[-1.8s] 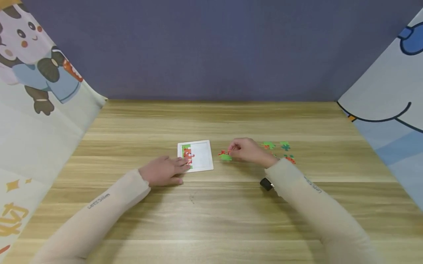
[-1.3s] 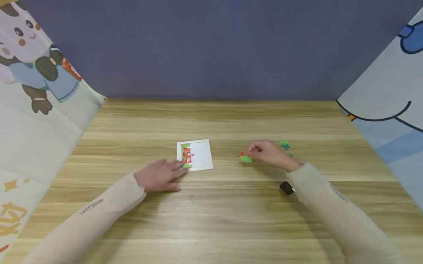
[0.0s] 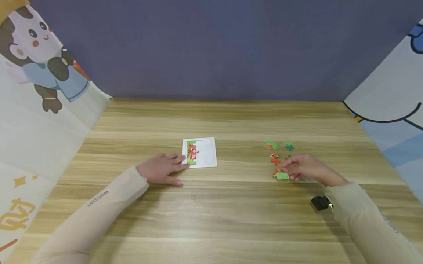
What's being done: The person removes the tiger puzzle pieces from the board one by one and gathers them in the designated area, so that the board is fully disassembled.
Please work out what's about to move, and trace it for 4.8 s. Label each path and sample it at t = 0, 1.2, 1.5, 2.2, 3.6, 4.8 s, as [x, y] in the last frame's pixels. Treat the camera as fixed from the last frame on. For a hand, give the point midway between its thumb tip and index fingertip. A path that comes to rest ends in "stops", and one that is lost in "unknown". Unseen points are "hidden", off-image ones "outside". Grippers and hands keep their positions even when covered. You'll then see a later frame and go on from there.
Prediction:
left hand: [186, 175] [188, 170] [187, 159] unknown
right hand: [286, 171] [288, 175] [289, 174] [266, 159] [205, 147] [197, 149]

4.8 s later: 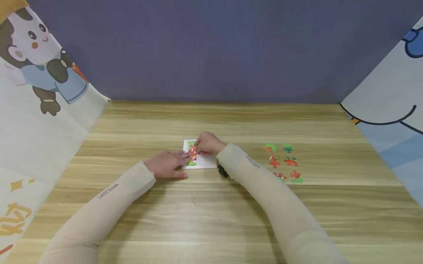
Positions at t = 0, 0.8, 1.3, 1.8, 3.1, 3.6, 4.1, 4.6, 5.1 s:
green and orange puzzle corner piece: [192, 144] [194, 147] [193, 148] [194, 150] [236, 146] [247, 146] [252, 146] stops
right hand: [196, 151] [202, 150] [197, 151] [198, 148] [238, 142] [251, 142] [254, 142] stops

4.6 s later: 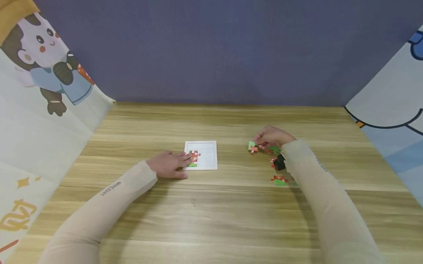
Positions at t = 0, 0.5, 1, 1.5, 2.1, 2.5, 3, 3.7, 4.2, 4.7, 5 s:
orange tiger puzzle side piece: [194, 154] [194, 154] [194, 154] [194, 154] [194, 154] [194, 154] [194, 154] [193, 156] [193, 156] [199, 154] [205, 154]
left hand: [191, 169] [191, 169] [193, 166] [192, 154] stops
right hand: [257, 143] [258, 145] [259, 143] [247, 143] [216, 147] [203, 150] [198, 155] [197, 156] [198, 154] [203, 153] [210, 152]

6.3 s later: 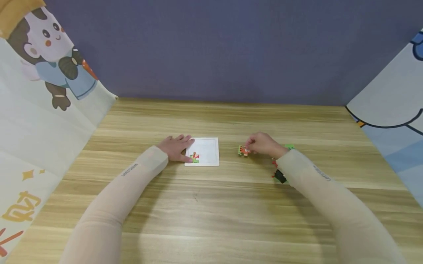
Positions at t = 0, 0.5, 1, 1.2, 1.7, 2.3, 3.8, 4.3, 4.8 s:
orange tiger puzzle side piece: [243, 151] [251, 153] [255, 157] [257, 159] stops
right hand: [248, 149] [257, 151] [262, 155] [262, 156] [263, 158] [261, 156] [239, 149] [222, 145] [208, 153]

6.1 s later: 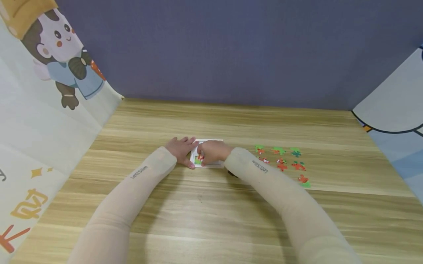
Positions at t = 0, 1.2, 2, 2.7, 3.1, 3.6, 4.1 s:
grass and paw puzzle corner piece: [199, 160] [204, 156] [230, 157] [256, 159] [262, 165] [265, 169] [265, 170]
right hand: [201, 161] [203, 154] [231, 151] [258, 153] [263, 159] [267, 165] [267, 166]

